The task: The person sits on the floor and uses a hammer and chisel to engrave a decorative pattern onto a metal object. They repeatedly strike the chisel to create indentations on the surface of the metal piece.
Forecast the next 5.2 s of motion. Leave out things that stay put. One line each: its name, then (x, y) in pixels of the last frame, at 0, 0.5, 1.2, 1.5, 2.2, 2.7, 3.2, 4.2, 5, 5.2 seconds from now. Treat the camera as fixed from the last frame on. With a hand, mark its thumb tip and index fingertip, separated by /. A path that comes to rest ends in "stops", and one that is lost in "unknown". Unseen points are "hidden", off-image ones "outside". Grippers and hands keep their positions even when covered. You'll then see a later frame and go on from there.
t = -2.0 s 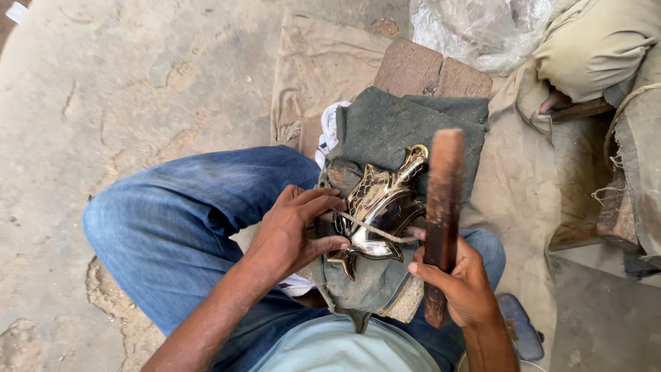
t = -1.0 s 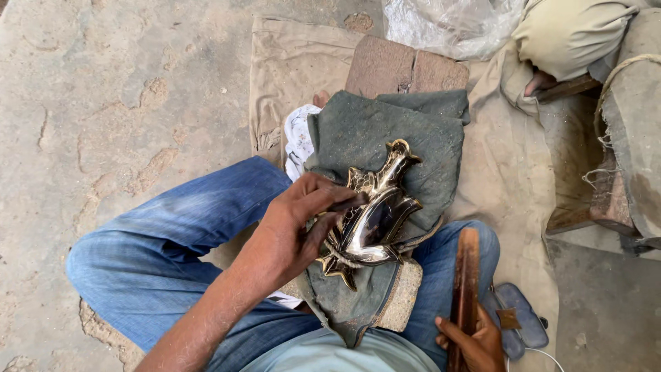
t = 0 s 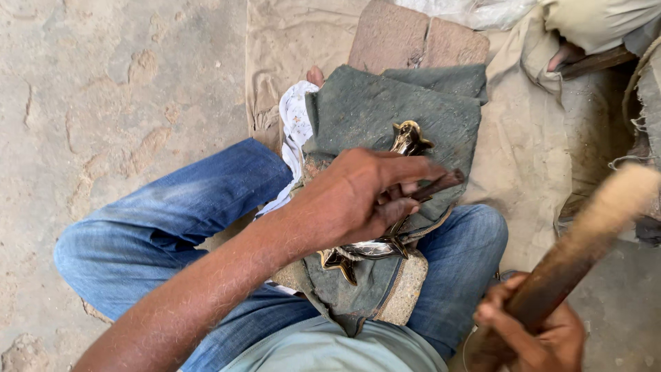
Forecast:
wooden mallet stick: (566, 263) (519, 231) (556, 206) (527, 268) (596, 206) (631, 224) (514, 151) (555, 289) (549, 300) (566, 312)
small metal chisel: (432, 187) (435, 208) (434, 192) (441, 216) (383, 150) (386, 165) (400, 174) (444, 236) (446, 237) (445, 221)
left hand: (411, 209)/(442, 171) (428, 212)/(462, 189) (420, 205)/(451, 171) (417, 205)/(459, 202) (382, 188)/(379, 140) (392, 199)/(381, 162) (397, 208)/(394, 165) (420, 222)/(467, 223) (430, 227)/(464, 231) (421, 221)/(468, 206)
right hand: (489, 313)/(505, 286) (512, 278)/(535, 252) (529, 276)/(549, 251) (491, 302)/(512, 289) (530, 251)/(554, 203) (571, 230)/(601, 182) (562, 204)/(553, 163) (484, 294)/(500, 290) (461, 299)/(487, 292) (488, 318)/(542, 298)

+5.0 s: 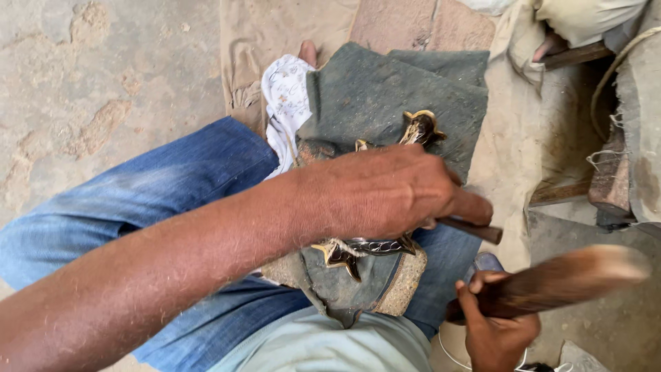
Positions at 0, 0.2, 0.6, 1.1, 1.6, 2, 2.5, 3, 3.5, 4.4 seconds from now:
wooden mallet stick: (547, 284) (567, 296) (561, 311) (575, 269) (528, 144) (532, 117) (502, 133) (608, 245) (579, 281) (587, 244)
small metal chisel: (470, 227) (464, 211) (466, 223) (464, 217) (423, 161) (422, 164) (388, 156) (468, 168) (483, 190) (469, 176)
left hand: (455, 218)/(487, 221) (439, 211)/(488, 195) (446, 201)/(495, 209) (450, 197)/(490, 200) (409, 191)/(420, 149) (411, 194)/(418, 148) (394, 188)/(382, 149) (445, 189)/(483, 152) (457, 180)/(513, 170) (434, 173)/(484, 152)
right hand: (461, 283)/(487, 277) (491, 303)/(544, 283) (458, 302)/(484, 300) (483, 282)/(499, 283) (529, 214)/(546, 175) (529, 198)/(519, 155) (539, 170)/(538, 157) (549, 266)/(589, 214) (500, 292)/(514, 296) (522, 243)/(563, 218)

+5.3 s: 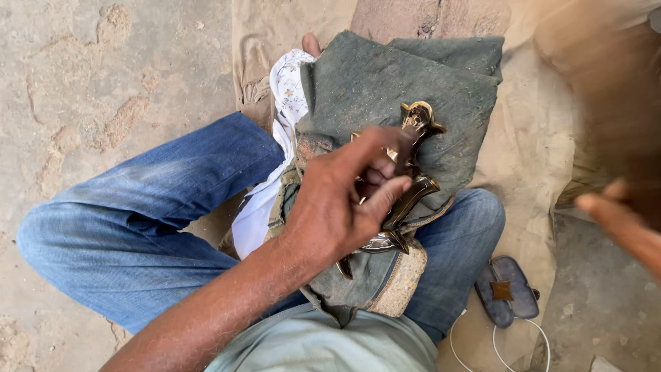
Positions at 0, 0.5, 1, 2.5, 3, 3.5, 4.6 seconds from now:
wooden mallet stick: (615, 103) (522, 121) (537, 130) (576, 298) (616, 262) (534, 161) (633, 268)
small metal chisel: (403, 153) (395, 152) (417, 147) (476, 228) (398, 161) (404, 167) (468, 184)
left hand: (409, 185)/(399, 140) (409, 181)/(392, 143) (416, 183)/(412, 134) (456, 202)/(500, 213) (412, 191)/(391, 168) (413, 189)/(395, 164) (435, 202)/(469, 167)
right hand: (578, 202)/(587, 189) (575, 161)/(572, 111) (587, 180)/(577, 130) (491, 267)/(510, 273) (565, 258)/(622, 210) (605, 190)/(601, 135) (574, 256)/(595, 256)

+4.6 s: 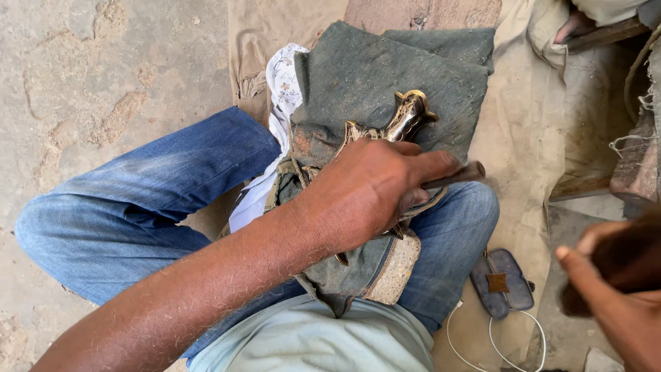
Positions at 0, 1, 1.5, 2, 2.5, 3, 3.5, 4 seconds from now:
wooden mallet stick: (622, 258) (555, 259) (569, 309) (582, 104) (486, 61) (578, 110) (529, 258) (531, 258)
small metal chisel: (452, 177) (462, 212) (484, 189) (359, 146) (374, 139) (399, 123) (454, 189) (458, 198)
left hand: (422, 195)/(453, 160) (447, 199)/(482, 199) (450, 187)/(491, 178) (383, 168)/(353, 159) (389, 172)/(368, 142) (403, 165)/(403, 119) (430, 189)/(477, 168) (439, 189)/(479, 181)
right hand: (564, 248)/(584, 247) (486, 269)/(507, 264) (474, 268)/(496, 274) (566, 181)/(583, 150) (556, 132)/(530, 83) (612, 192)/(601, 173) (461, 295)/(489, 270) (480, 291)/(509, 283)

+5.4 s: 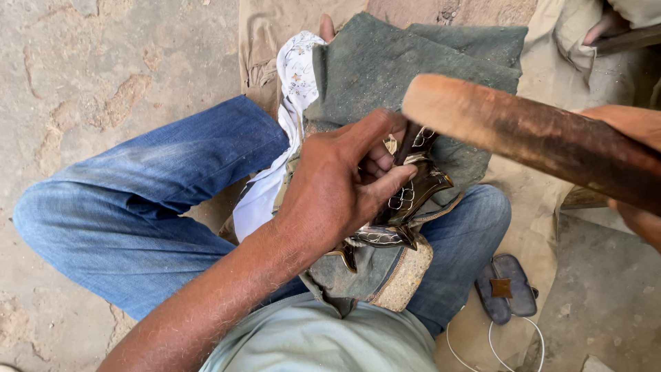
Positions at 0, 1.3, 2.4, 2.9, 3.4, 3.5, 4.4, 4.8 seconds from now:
wooden mallet stick: (537, 139) (564, 173) (562, 123) (508, 127) (493, 114) (553, 71) (568, 262) (513, 278)
small metal chisel: (406, 145) (342, 143) (387, 151) (384, 155) (368, 160) (369, 159) (481, 206) (485, 242)
left hand: (408, 178)/(403, 133) (365, 177)/(352, 150) (385, 188)/(385, 136) (386, 195)/(378, 146) (382, 194)/(364, 158) (383, 194)/(364, 157) (446, 203)/(497, 183) (468, 214)/(514, 220)
right hand: (579, 187)/(576, 162) (508, 223)/(530, 209) (585, 204)/(591, 166) (551, 152)/(521, 104) (562, 153)/(541, 96) (566, 170)/(554, 121) (498, 298)/(525, 280) (466, 309)/(488, 295)

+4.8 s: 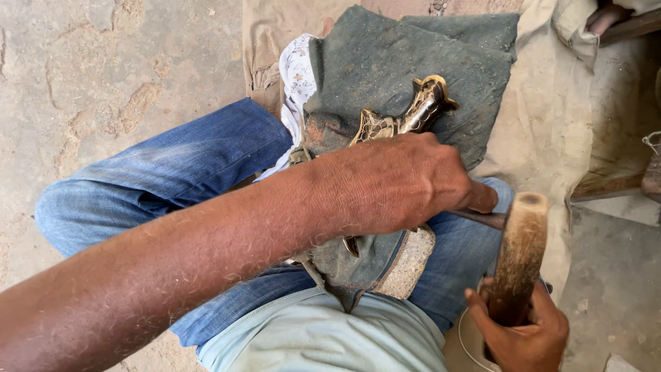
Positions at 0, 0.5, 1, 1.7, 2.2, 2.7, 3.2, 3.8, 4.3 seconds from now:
wooden mallet stick: (518, 263) (524, 290) (529, 345) (623, 200) (470, 92) (576, 253) (574, 311) (532, 250) (608, 270)
small metal chisel: (478, 217) (465, 231) (456, 244) (371, 119) (358, 125) (482, 171) (480, 196) (480, 172) (420, 107)
left hand: (459, 189)/(507, 194) (464, 206)/(490, 219) (457, 225)/(474, 238) (391, 144)/(369, 125) (387, 140)/(366, 132) (459, 167)/(512, 154) (476, 163)/(510, 190) (459, 147)/(493, 149) (419, 150)/(421, 92)
right hand: (471, 297)/(493, 282) (455, 299)/(474, 295) (465, 291)/(492, 301) (528, 239)/(579, 185) (580, 149)/(581, 47) (473, 283)/(502, 255) (477, 288)/(516, 275) (479, 283)/(498, 270) (630, 258)/(656, 218)

